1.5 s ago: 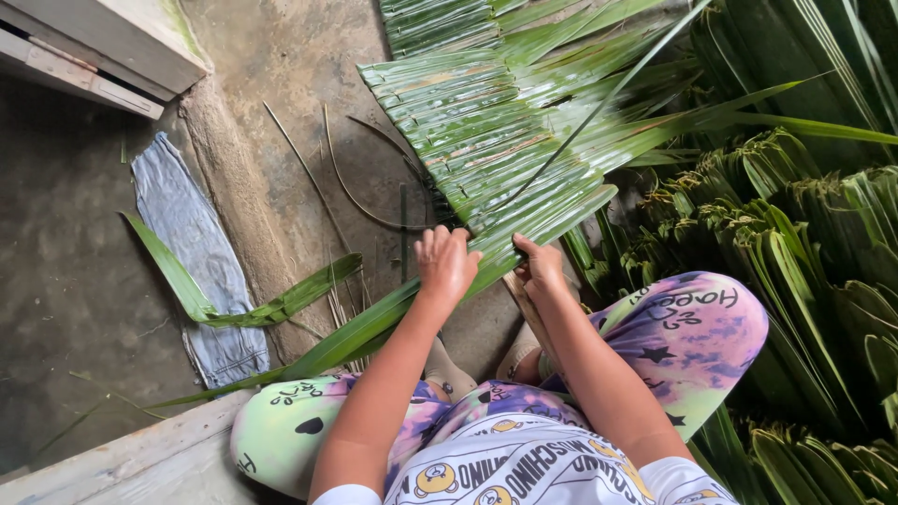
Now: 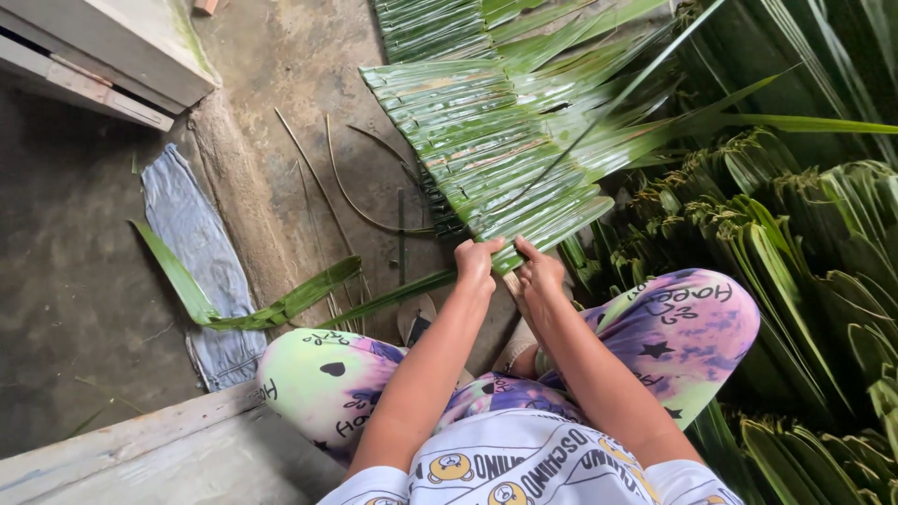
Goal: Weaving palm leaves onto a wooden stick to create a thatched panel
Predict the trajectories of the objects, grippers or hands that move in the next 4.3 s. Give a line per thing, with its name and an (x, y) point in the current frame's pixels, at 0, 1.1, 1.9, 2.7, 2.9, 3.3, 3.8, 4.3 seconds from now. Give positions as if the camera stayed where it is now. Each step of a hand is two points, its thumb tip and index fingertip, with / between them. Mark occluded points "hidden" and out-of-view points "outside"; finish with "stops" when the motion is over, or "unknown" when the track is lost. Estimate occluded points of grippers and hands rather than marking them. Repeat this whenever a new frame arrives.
palm thatch panel on wooden stick: (491, 144) (492, 153) (485, 159) (469, 135) (470, 133) (473, 143) stops
long green palm leaf: (540, 233) (617, 208) (610, 217) (609, 249) (610, 254) (610, 258) (609, 243) (617, 240)
left hand: (503, 236)/(490, 238) (505, 248)/(490, 248) (500, 252)/(487, 252) (477, 265)/(489, 289) (473, 264)/(485, 285) (469, 257)/(482, 277) (471, 259)/(478, 280) (476, 225)/(470, 225)
right hand: (517, 236)/(530, 251) (557, 208)/(564, 223) (547, 218)/(564, 230) (569, 235)/(586, 252) (572, 242)/(588, 260) (570, 244)/(588, 263) (569, 233)/(587, 253) (561, 229)/(578, 249)

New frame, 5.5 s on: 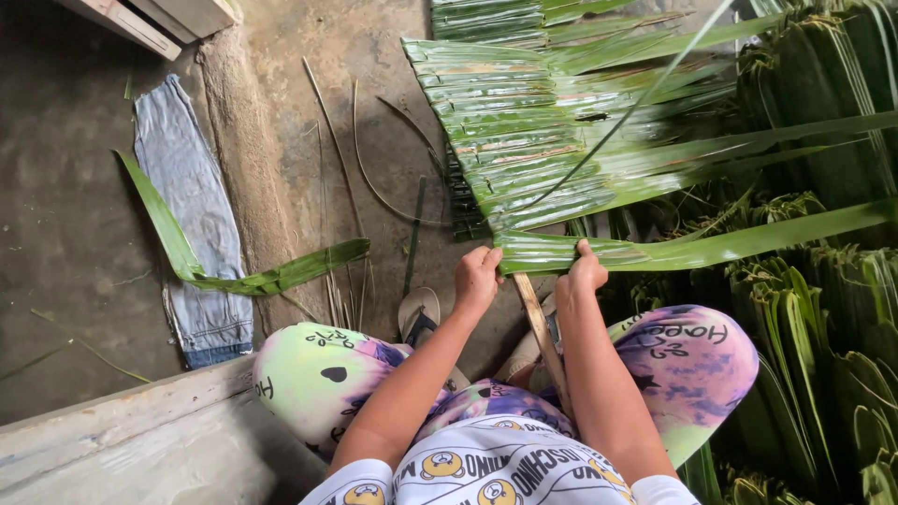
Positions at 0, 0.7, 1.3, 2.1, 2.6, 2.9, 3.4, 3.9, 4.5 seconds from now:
palm thatch panel on wooden stick: (519, 130) (516, 127) (516, 127) (516, 128) (525, 134) (530, 138) (505, 133) (506, 138) (507, 144)
long green palm leaf: (638, 257) (637, 239) (639, 242) (638, 256) (641, 250) (641, 219) (633, 220) (636, 217) (630, 212)
left hand: (496, 250)/(502, 265) (497, 254)/(498, 263) (506, 242)/(499, 244) (494, 246)/(500, 266) (498, 245)/(506, 260) (497, 247)/(508, 259) (505, 234)/(495, 241) (508, 234)/(492, 243) (501, 234)/(486, 239)
right hand: (586, 234)/(595, 255) (596, 223)/(600, 239) (598, 225)/(598, 238) (585, 232)/(594, 252) (594, 229)/(601, 247) (597, 209)/(606, 225) (574, 208)/(574, 226) (571, 211)/(575, 228) (572, 208)/(574, 219)

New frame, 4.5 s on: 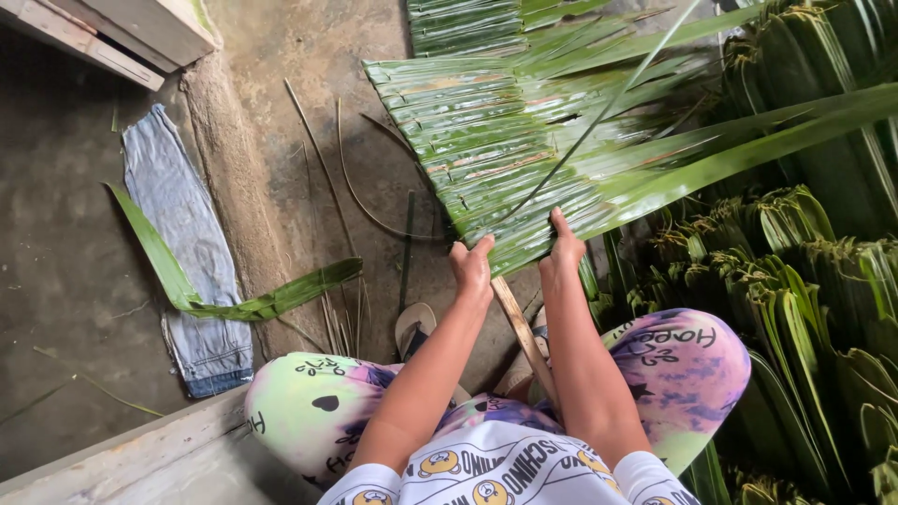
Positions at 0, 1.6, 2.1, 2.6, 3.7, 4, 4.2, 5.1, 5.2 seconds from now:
thin green stitching strip: (603, 112) (516, 99) (479, 75) (443, 52) (543, 210) (551, 256) (544, 254) (542, 218) (545, 218)
left hand: (489, 237)/(476, 243) (538, 38)/(544, 50) unknown
right hand: (557, 206)/(561, 217) (513, 223)/(518, 224) (509, 223)/(518, 236) stops

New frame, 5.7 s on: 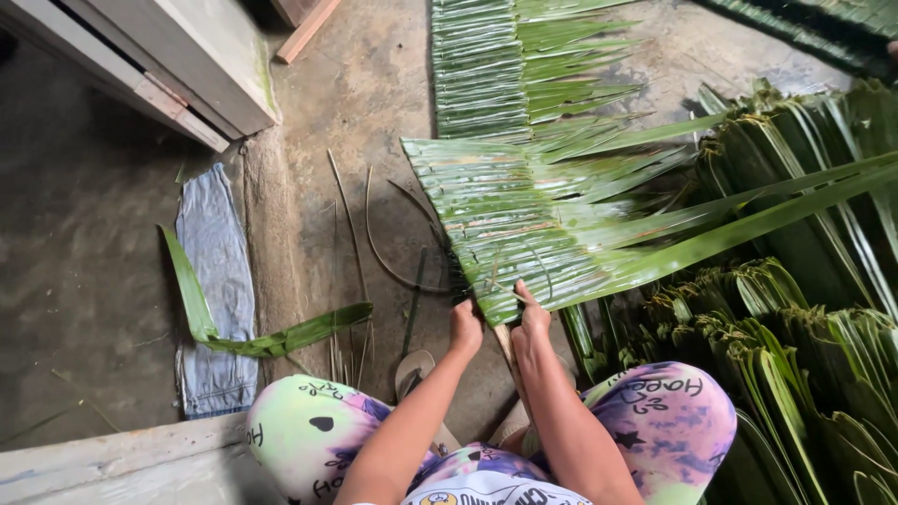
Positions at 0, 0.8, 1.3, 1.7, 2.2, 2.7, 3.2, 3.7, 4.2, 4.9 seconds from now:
thin green stitching strip: (502, 260) (511, 282) (519, 284) (510, 282) (508, 284) (503, 289) (486, 280) (509, 309) (483, 208) (524, 255)
left hand: (478, 301)/(487, 302) (470, 312)/(477, 311) (479, 315)/(482, 322) (484, 315)/(485, 322) (482, 317)/(478, 323) (476, 321)/(477, 328) (494, 298)/(489, 293) (555, 324)/(555, 324) (487, 155)/(490, 135) (496, 259)/(493, 247)

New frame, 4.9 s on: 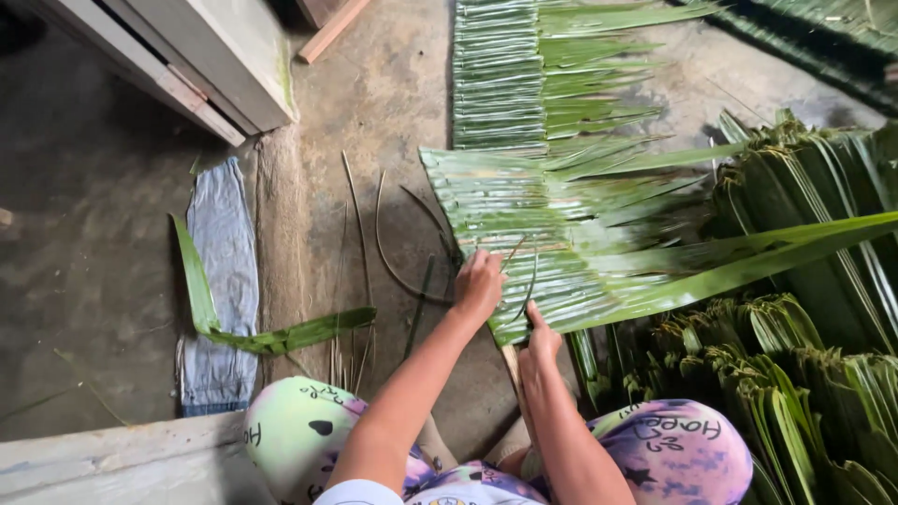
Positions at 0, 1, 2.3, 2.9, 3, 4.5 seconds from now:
palm thatch panel on wooden stick: (526, 236) (512, 217) (512, 227) (518, 221) (521, 232) (515, 218)
long green palm leaf: (645, 300) (623, 279) (638, 291) (650, 288) (648, 288) (647, 281)
thin green stitching strip: (532, 274) (501, 317) (548, 263) stops
left hand: (503, 275)/(500, 263) (552, 324)/(553, 325) (504, 300)/(495, 294) (512, 289)/(504, 285) (505, 290)/(499, 289) (341, 337)/(337, 321)
right hand: (530, 296)/(535, 313) (516, 300)/(517, 318) (542, 410)/(518, 421) (533, 406)/(531, 416) (530, 403)/(528, 413) (760, 403)/(791, 394)

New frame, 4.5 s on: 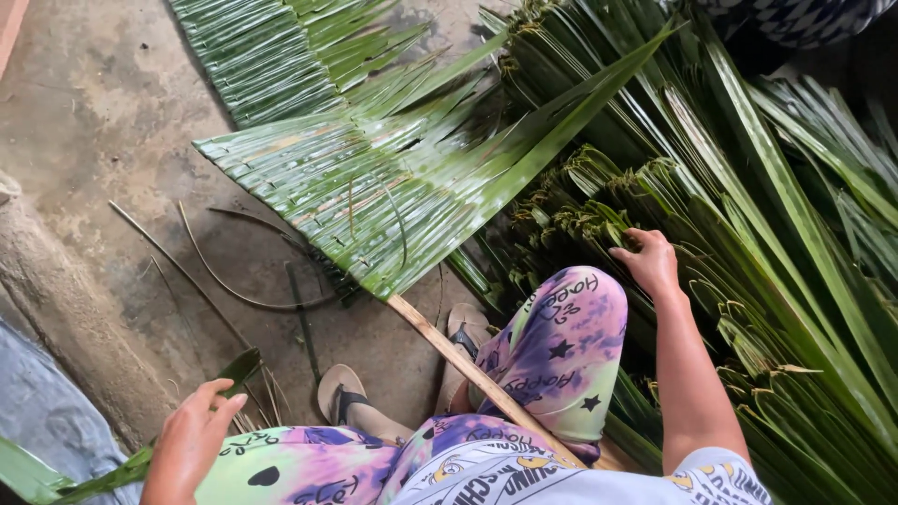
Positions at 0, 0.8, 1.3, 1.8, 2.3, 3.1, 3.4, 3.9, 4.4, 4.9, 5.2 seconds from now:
pair of long green palm leaves: hidden (703, 316) (728, 293) (618, 179) (502, 59) (381, 336) (389, 337) (406, 327) (403, 317) stops
left hand: (236, 401)/(225, 388) (232, 401)/(221, 391) (236, 399)/(226, 385) (247, 395)/(229, 384) (259, 355)/(226, 346) (407, 305)/(408, 291) (414, 309)/(414, 300) (428, 333)/(409, 303) (413, 307)/(399, 288) (414, 309)/(404, 289) (419, 304)/(408, 284)
right hand: (614, 250)/(629, 232) (625, 272)/(642, 236) (654, 224)/(658, 234) unknown

